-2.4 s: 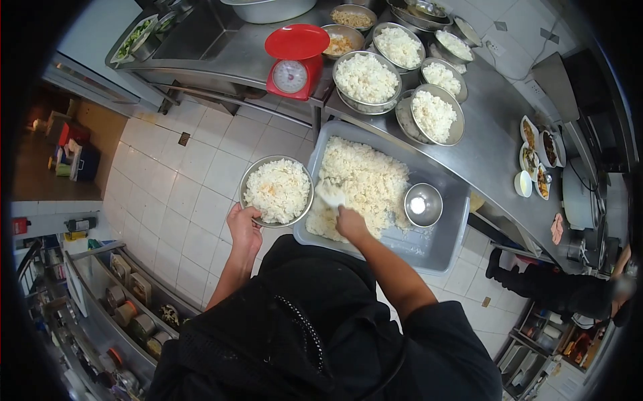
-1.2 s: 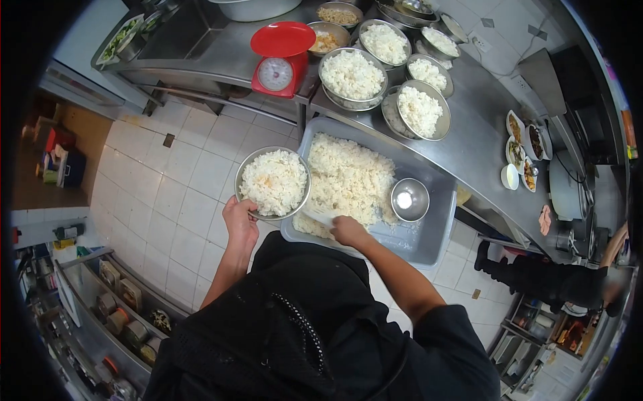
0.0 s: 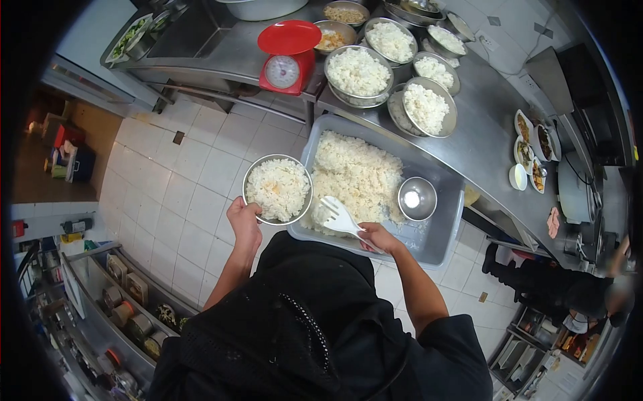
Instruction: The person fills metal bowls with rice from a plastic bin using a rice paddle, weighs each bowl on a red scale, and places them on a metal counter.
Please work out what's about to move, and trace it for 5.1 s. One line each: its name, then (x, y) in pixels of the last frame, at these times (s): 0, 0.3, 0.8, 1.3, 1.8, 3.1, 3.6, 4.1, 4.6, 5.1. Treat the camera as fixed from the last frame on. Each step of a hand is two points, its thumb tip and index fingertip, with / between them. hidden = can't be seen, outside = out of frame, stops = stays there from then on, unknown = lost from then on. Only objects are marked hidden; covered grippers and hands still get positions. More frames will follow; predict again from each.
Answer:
white slotted rice paddle: (345, 222) (370, 199) (364, 205) (392, 230) (394, 230) (395, 231) (388, 218) (376, 187) (364, 189) (352, 196)
metal bowl: (277, 189) (311, 187) (345, 180) (309, 98) (292, 34) (291, 34) (283, 25) (290, 202) (259, 197) (333, 187)
left hand: (258, 209)/(255, 202) (291, 201)/(285, 200) (324, 192)/(319, 189) (283, 113)/(281, 102) (272, 40)/(264, 40) (263, 35)/(263, 44) (272, 43)/(272, 40) (268, 219)/(265, 217) (241, 218)/(241, 217) (315, 198)/(311, 199)
right hand: (358, 234)/(353, 234) (377, 230)/(377, 215) (377, 252)/(379, 224) (383, 252)/(392, 238) (381, 255)/(390, 244) (390, 245)/(385, 249) (397, 241)/(400, 234) (384, 202)/(384, 199) (367, 206)/(367, 209) (372, 236)/(371, 213)

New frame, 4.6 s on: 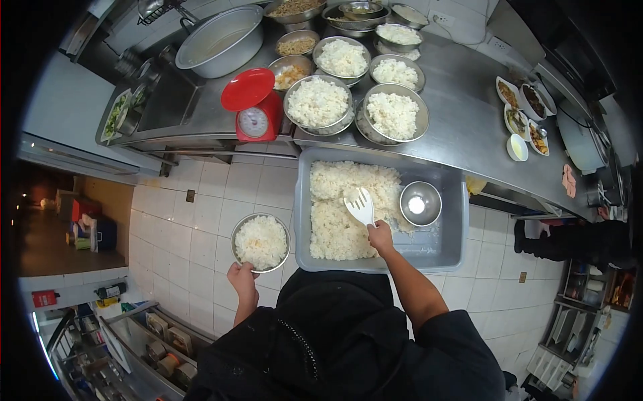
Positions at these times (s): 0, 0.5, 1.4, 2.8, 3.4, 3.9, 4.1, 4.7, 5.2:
white slotted rice paddle: (363, 210) (343, 223) (426, 247) (426, 269) (432, 241) (381, 226) (376, 232) (353, 229) (404, 239)
metal bowl: (261, 243) (328, 217) (425, 152) (442, 62) stops
metal bowl: (420, 204) (420, 204) (420, 204) (420, 204) (369, 195) (296, 234) (300, 220) (329, 223) (320, 229)
left hand: (249, 264)/(249, 264) (310, 233)/(306, 235) (420, 164)/(422, 158) (402, 204)/(395, 194) (349, 200)/(353, 177) (279, 252)/(275, 253) (287, 239)/(282, 241) (313, 234)/(313, 233) (298, 237)/(299, 236)
right hand: (369, 226)/(371, 228) (372, 256)/(364, 235) (423, 275)/(428, 261) (427, 293)/(429, 279) (439, 252)/(441, 250) (391, 234)/(389, 228) (382, 239)/(380, 232) (377, 249)/(367, 232) (421, 248)/(417, 240)

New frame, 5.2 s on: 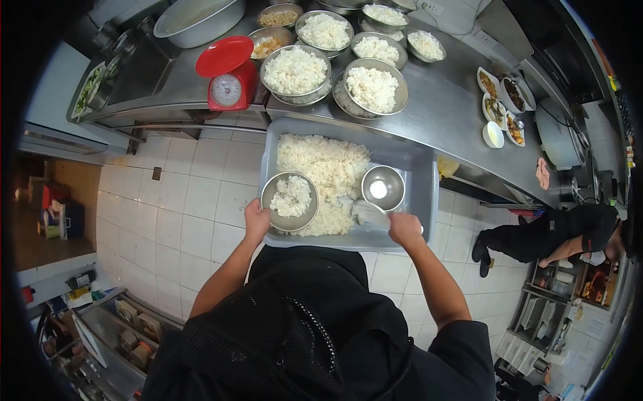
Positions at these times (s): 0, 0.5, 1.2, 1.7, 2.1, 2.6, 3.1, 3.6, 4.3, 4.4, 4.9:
white slotted rice paddle: (376, 215) (335, 219) (333, 199) (330, 203) (320, 205) (323, 202) (329, 201) (347, 222) (320, 220) (323, 218) (336, 186)
metal bowl: (289, 202) (262, 211) (299, 195) (304, 200) (306, 201) (307, 202) (304, 199) (268, 206) (250, 200) (247, 193) (302, 193)
left hand: (267, 210)/(268, 209) (244, 227)/(242, 230) (281, 206)/(281, 207) (284, 208)/(286, 205) (282, 204)/(282, 203) (283, 200)/(276, 203) (282, 201)/(276, 203) (247, 216)/(244, 219) (230, 215)/(226, 218) (229, 208)/(225, 213) (283, 200)/(281, 204)
right hand: (394, 224)/(389, 216) (338, 224)/(336, 222) (345, 226)/(343, 204) (353, 228)/(347, 212) (352, 230)/(341, 216) (357, 227)/(348, 216) (366, 222)/(360, 211) (361, 230)/(360, 225) (329, 229)/(325, 229) (329, 226)/(326, 225) (350, 225)/(348, 202)

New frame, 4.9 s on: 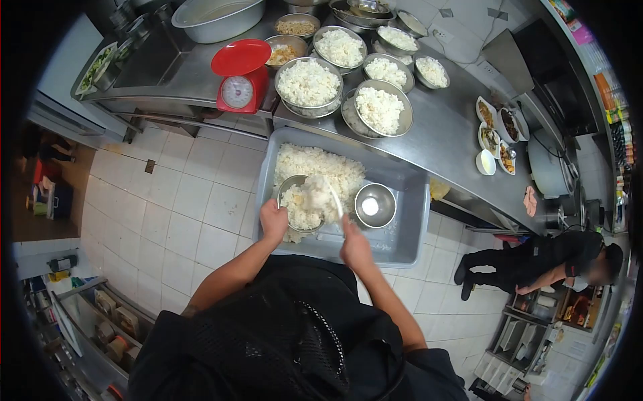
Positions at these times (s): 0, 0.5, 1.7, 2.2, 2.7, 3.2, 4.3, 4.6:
white slotted rice paddle: (335, 199) (336, 223) (371, 230) (345, 225) (347, 214) (342, 216) (326, 211) (342, 216)
metal bowl: (300, 203) (313, 201) (299, 219) (281, 226) (286, 217) (307, 204) (319, 198) (312, 196)
left hand: (281, 208)/(279, 212) (291, 207)/(287, 210) (281, 224)/(275, 225) (262, 235)/(254, 237) (268, 225)/(262, 228) (287, 211)/(281, 215) (292, 207)/(287, 210) (289, 205)/(282, 208)
right hand: (344, 238)/(345, 216) (358, 258)/(353, 237) (392, 252)/(389, 242) (356, 237)/(353, 237) (360, 238)/(359, 232) (364, 259)/(360, 234) (352, 245)/(347, 228) (381, 252)/(373, 228)

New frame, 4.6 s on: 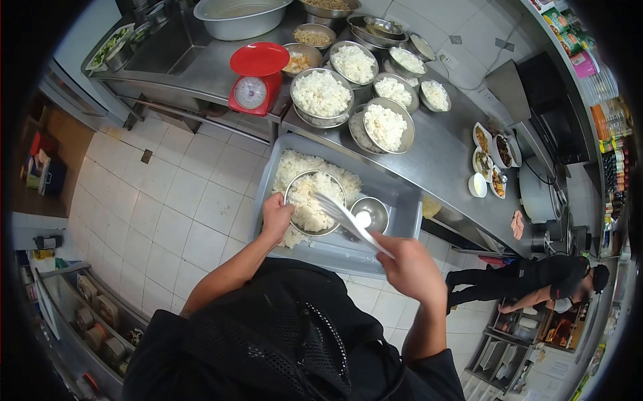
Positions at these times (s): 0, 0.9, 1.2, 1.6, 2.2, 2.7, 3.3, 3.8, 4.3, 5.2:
white slotted rice paddle: (349, 222) (353, 224) (348, 244) (343, 251) (346, 248) (349, 249) (349, 212) (359, 234) (370, 247) (348, 239)
metal bowl: (314, 203) (301, 214) (288, 185) (258, 54) (257, 52) (256, 51) (276, 67) (352, 219) (362, 239) (252, 62)
left hand: (291, 209)/(284, 211) (280, 217)/(274, 216) (261, 190)/(253, 188) (239, 73)/(232, 74) (242, 64)/(236, 66) (231, 59)/(228, 65) (253, 89)/(252, 86) (325, 224)/(318, 225) (339, 238)/(337, 235) (232, 82)/(233, 79)
right hand: (382, 257)/(376, 234) (370, 255)/(367, 233) (347, 269)/(353, 259) (339, 273)/(345, 264) (340, 274)/(345, 264) (344, 276)/(346, 269) (344, 251)/(356, 236) (357, 273)/(365, 256) (363, 277)/(373, 265) (343, 262)/(350, 253)

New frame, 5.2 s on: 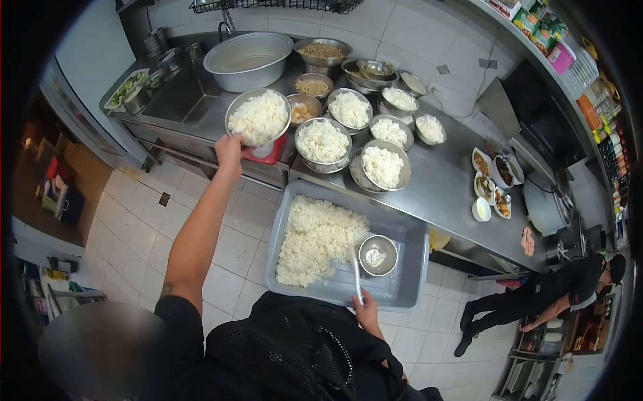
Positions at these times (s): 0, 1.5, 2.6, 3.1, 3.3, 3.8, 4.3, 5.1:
white slotted rice paddle: (357, 275) (352, 280) hidden hidden hidden hidden (358, 277) (378, 290)
metal bowl: (258, 117) (262, 108) (438, 121) (440, 114) (437, 118) (436, 112) stops
metal bowl: (378, 255) (378, 255) (378, 255) (378, 255) (378, 255) (378, 255) (378, 255) (390, 267)
left hand: (242, 135)/(243, 132) (251, 118)/(250, 118) (441, 122)/(437, 120) (440, 121)/(435, 120) (437, 122)/(432, 120) (436, 136)/(434, 137) (457, 168)/(457, 165) (390, 255)/(398, 249)

